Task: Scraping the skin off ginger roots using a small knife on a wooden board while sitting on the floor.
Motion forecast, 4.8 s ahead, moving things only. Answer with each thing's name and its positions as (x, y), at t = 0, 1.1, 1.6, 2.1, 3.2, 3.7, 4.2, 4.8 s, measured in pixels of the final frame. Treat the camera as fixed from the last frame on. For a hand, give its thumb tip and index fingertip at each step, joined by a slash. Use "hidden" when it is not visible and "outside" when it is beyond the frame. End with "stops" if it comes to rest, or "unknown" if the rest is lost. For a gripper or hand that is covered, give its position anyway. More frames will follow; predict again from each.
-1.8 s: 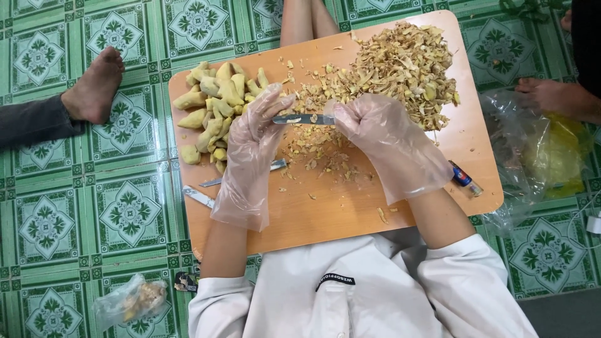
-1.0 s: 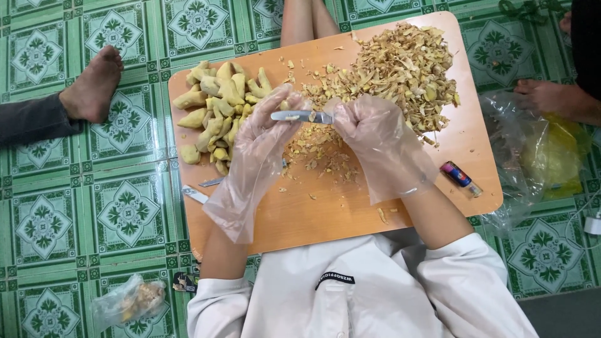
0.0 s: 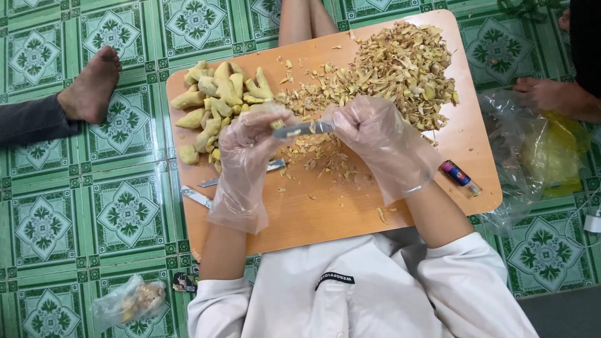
small knife: (311, 128) (311, 138) (308, 140) (308, 136) (306, 138) stops
small piece of ginger: (278, 124) (284, 133) (286, 131) (288, 125) (286, 132) (280, 137) stops
left hand: (289, 141)/(283, 115) (299, 146)/(284, 117) (294, 149)/(292, 119) (290, 139)/(290, 107) (305, 152)/(294, 117) (303, 142)/(289, 131) (285, 144)/(283, 125) (298, 144)/(287, 115)
right hand: (333, 113)/(360, 140) (338, 117)/(361, 137) (343, 113)/(365, 135) (337, 114)/(362, 136) (337, 112)/(361, 139) (334, 126)/(356, 137) (340, 120)/(357, 140) (332, 121)/(352, 138)

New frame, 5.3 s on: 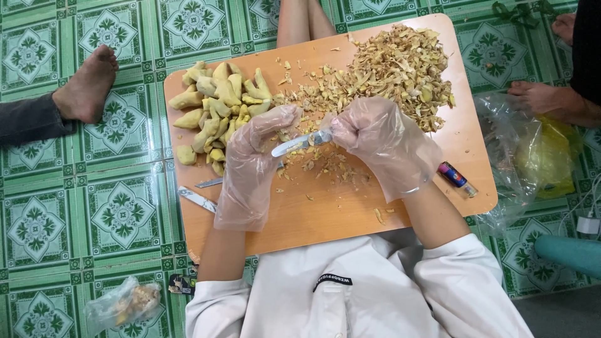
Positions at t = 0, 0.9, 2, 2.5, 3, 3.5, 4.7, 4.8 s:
small knife: (308, 140) (305, 140) (303, 140) (303, 140) (301, 139) (302, 135) (306, 121) (305, 120)
small piece of ginger: (285, 135) (285, 133) (283, 132) (285, 135) (283, 136) hidden (270, 115) (270, 114)
left hand: (303, 141)/(291, 114) (299, 143)/(292, 118) (301, 160)/(289, 113) (302, 157)/(297, 123) (316, 147)/(294, 135) (301, 147)/(299, 116) (269, 121)/(280, 100) (270, 122)/(280, 97)
right hand: (340, 118)/(355, 138) (334, 115)/(362, 139) (331, 113)/(361, 142) (333, 110)/(348, 131) (329, 116)/(359, 142) (336, 111)/(356, 137) (341, 105)/(357, 138) (343, 104)/(354, 136)

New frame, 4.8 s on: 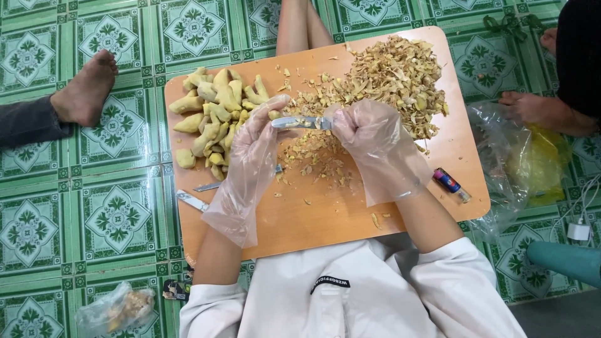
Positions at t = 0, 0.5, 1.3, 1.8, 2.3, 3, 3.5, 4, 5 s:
small knife: (308, 122) (308, 123) (305, 124) (304, 121) (328, 101) (303, 131) (303, 141) stops
small piece of ginger: (274, 115) (280, 117) (282, 117) (281, 114) (280, 113) (288, 120) (286, 124) (283, 127) (278, 128)
left hand: (274, 122)/(285, 99) (286, 131)/(291, 98) (288, 129)/(289, 100) (282, 124)/(286, 107) (278, 119)/(284, 104) (287, 129)/(296, 101) (278, 123)/(292, 113) (277, 120)/(287, 113) (272, 124)/(284, 113)
right hand: (345, 107)/(355, 138) (350, 111)/(360, 140) (338, 108)/(353, 134) (335, 105)/(355, 138) (364, 97)/(374, 130) (337, 113)/(353, 140) (337, 115)/(348, 138) (339, 115)/(347, 140) (337, 116)/(353, 140)

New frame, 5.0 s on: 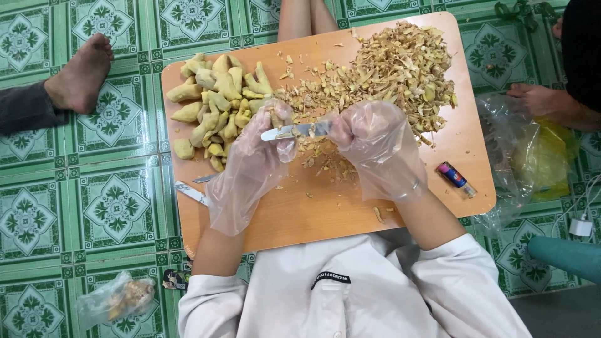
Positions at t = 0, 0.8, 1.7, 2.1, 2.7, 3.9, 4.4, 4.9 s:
small knife: (300, 131) (295, 132) (302, 130) (297, 133) (294, 131) (304, 108) (323, 88) (311, 113)
small piece of ginger: (277, 120) (290, 117) (282, 119) (280, 121) (285, 119) (289, 118) (283, 103) (281, 105)
left hand: (270, 116)/(283, 105) (282, 114)/(300, 103) (272, 109)/(282, 116) (264, 104)/(277, 128) (271, 108)/(286, 126) (274, 112)/(296, 101) (283, 111)/(287, 84) (290, 113)/(288, 87)
right hand: (339, 109)/(356, 134) (330, 108)/(347, 133) (336, 114)/(363, 139) (330, 112)/(349, 139) (329, 110)/(347, 140) (343, 94)/(355, 132) (367, 85)/(373, 123) (347, 93)/(365, 129)

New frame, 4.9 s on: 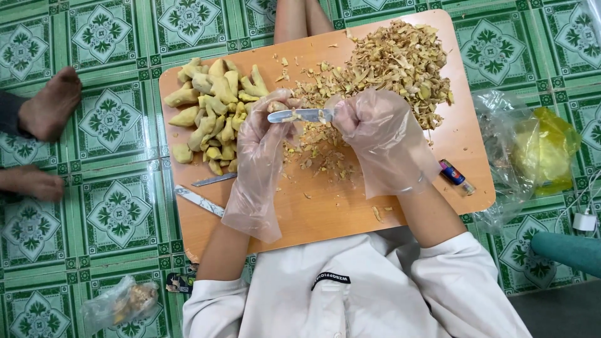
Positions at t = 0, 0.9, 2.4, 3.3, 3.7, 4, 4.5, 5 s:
small knife: (307, 115) (309, 119) (309, 123) (308, 123) (301, 132) (304, 127) (318, 110) (308, 120)
small piece of ginger: (277, 108) (280, 116) (282, 119) (281, 121) (290, 128) (291, 126) (294, 125) (289, 118)
left hand: (286, 116)/(284, 90) (287, 132)/(284, 110) (288, 130)/(278, 113) (288, 135)/(278, 116) (295, 141)/(289, 123) (295, 137)/(286, 122) (301, 134)/(293, 116) (297, 131)/(282, 114)
right hand: (343, 94)/(362, 130) (335, 100)/(362, 128) (342, 94)/(366, 126) (352, 99)/(349, 115) (335, 111)/(344, 122) (365, 105)/(345, 110) (360, 99)/(370, 127) (342, 99)/(360, 124)

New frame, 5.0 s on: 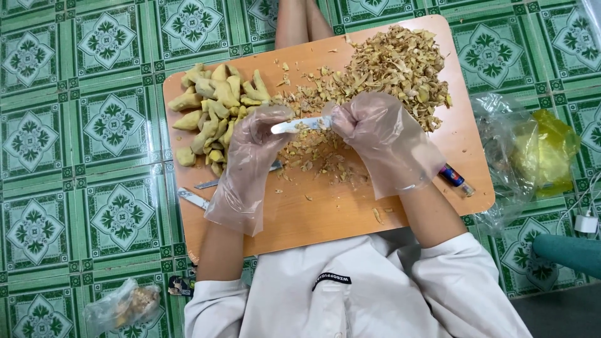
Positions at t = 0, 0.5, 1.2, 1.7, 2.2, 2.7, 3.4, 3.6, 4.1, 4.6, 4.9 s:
small knife: (308, 124) (311, 118) (319, 113) (301, 135) (299, 133) (296, 134) (291, 132) (301, 120) (305, 123) stops
small piece of ginger: (290, 122) (279, 119) (264, 115) (271, 121) (272, 122) (279, 125) (284, 125) (273, 132) (273, 117) stops
left hand: (297, 134)/(283, 119) (301, 131)/(291, 118) (253, 106)/(271, 103) (262, 110)/(270, 106) (257, 104)/(267, 129) (269, 114)/(274, 132) (276, 116)/(282, 124) (267, 113)/(273, 120) (263, 110)/(275, 107) (261, 106)/(274, 116) (263, 115)/(270, 123)
right hand: (341, 103)/(359, 127) (333, 102)/(365, 124) (355, 94)/(379, 133) (344, 117)/(353, 140) (331, 113)/(347, 139) (335, 113)/(345, 141) (326, 115)/(344, 140) (348, 107)/(353, 126) (339, 100)/(354, 134) (334, 104)/(352, 134) (331, 104)/(353, 139)

